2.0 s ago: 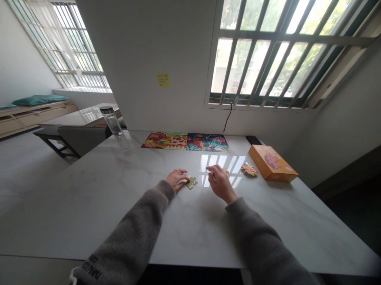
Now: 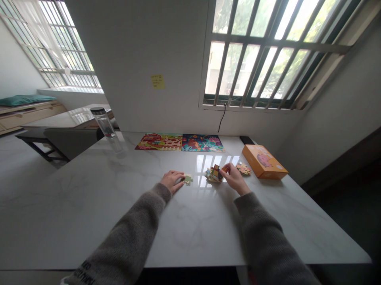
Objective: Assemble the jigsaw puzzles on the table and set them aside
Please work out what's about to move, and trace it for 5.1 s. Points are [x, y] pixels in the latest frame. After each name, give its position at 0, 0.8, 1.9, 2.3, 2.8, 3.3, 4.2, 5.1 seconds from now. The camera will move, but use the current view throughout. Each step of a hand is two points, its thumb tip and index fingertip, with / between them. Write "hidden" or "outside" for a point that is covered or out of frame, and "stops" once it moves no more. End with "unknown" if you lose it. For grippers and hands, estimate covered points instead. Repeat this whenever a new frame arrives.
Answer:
orange and brown puzzle piece: [217, 172] [190, 192] [187, 193] [185, 192] [184, 191] [185, 191] [184, 188] [184, 188]
yellow and blue puzzle piece: hidden hidden hidden hidden hidden [215, 173] hidden [206, 177]
left hand: [183, 183]/[185, 178] [182, 182]/[185, 178] [178, 182]/[185, 179] [183, 188]/[185, 179] [181, 184]/[185, 182] [177, 182]/[181, 176] [186, 195]/[186, 180] [185, 195]/[186, 180]
right hand: [220, 170]/[224, 170] [194, 193]/[195, 191] [189, 198]/[192, 187] [187, 196]/[188, 184] [186, 198]/[185, 187] [196, 188]/[191, 182] [205, 178]/[199, 171] [207, 183]/[206, 171]

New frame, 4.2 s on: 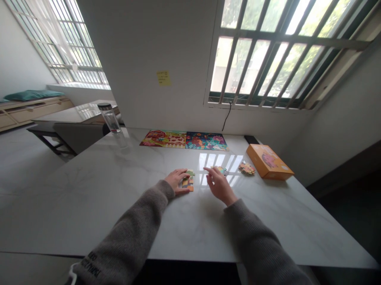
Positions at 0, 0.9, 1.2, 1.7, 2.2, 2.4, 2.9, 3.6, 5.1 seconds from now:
light green puzzle piece: [190, 173] [190, 173] [190, 173] [188, 173] [185, 169] stops
orange and brown puzzle piece: [188, 184] [187, 184] [187, 184] [185, 183] [182, 180] [182, 180] hidden hidden [181, 179]
yellow and blue puzzle piece: hidden [209, 174] [201, 182] [201, 183] [203, 183] stops
green patterned puzzle piece: hidden hidden hidden [218, 171] [218, 171] [219, 171] [216, 171] [193, 173] [199, 183]
left hand: [189, 191]/[190, 177] [189, 191]/[189, 177] [189, 191]/[190, 177] [186, 190]/[187, 177] [183, 184]/[184, 173] [183, 183]/[185, 173] [195, 184]/[199, 175] [194, 180]/[193, 173] [202, 191]/[201, 183]
right hand: [209, 176]/[203, 169] [210, 181]/[210, 168] [201, 189]/[201, 178] [200, 182]/[202, 176] [220, 173]/[222, 171] [219, 173]/[222, 171] [214, 177]/[216, 168] [212, 178]/[210, 170] [216, 175]/[213, 171]

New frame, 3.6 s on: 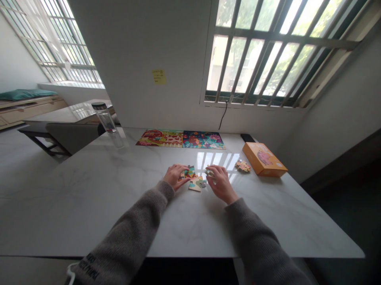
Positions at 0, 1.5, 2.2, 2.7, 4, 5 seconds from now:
yellow and blue puzzle piece: [200, 182] [202, 182] [202, 203] [199, 205] hidden hidden
green patterned puzzle piece: [189, 172] [196, 182] [198, 199] [198, 199] hidden hidden
blue and cream puzzle piece: hidden [209, 169] [207, 170] [195, 176] [199, 200] [199, 200]
yellow puzzle piece: hidden hidden hidden [213, 170] [219, 195] [219, 197]
teal and green puzzle piece: hidden hidden hidden hidden [213, 171] [200, 171]
left hand: [190, 179]/[189, 172] [199, 190]/[198, 181] [199, 210]/[200, 197] [190, 174]/[191, 169] [190, 180]/[193, 180] [191, 173]/[189, 172]
right hand: [208, 176]/[206, 168] [212, 173]/[209, 169] [207, 175]/[209, 166] [193, 181]/[194, 167] [218, 187]/[215, 187] [200, 178]/[200, 165]

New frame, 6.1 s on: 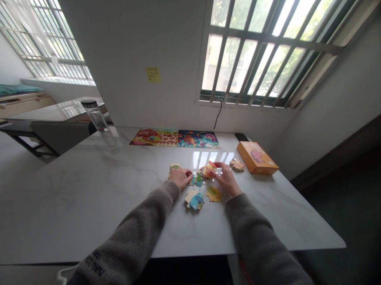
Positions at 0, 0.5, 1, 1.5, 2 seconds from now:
teal and green puzzle piece: [196, 180] [184, 173] [192, 172] [183, 170] [189, 170]
pink and orange puzzle piece: [209, 169] [201, 181] [199, 184] stops
left hand: [193, 176]/[192, 176] [183, 165]/[184, 164] [178, 169]/[179, 163] [180, 176]/[179, 168] [179, 176]/[180, 170]
right hand: [211, 170]/[213, 165] [202, 186]/[202, 179] [194, 172]/[192, 167] [186, 168]/[187, 162] [189, 173]/[187, 168]

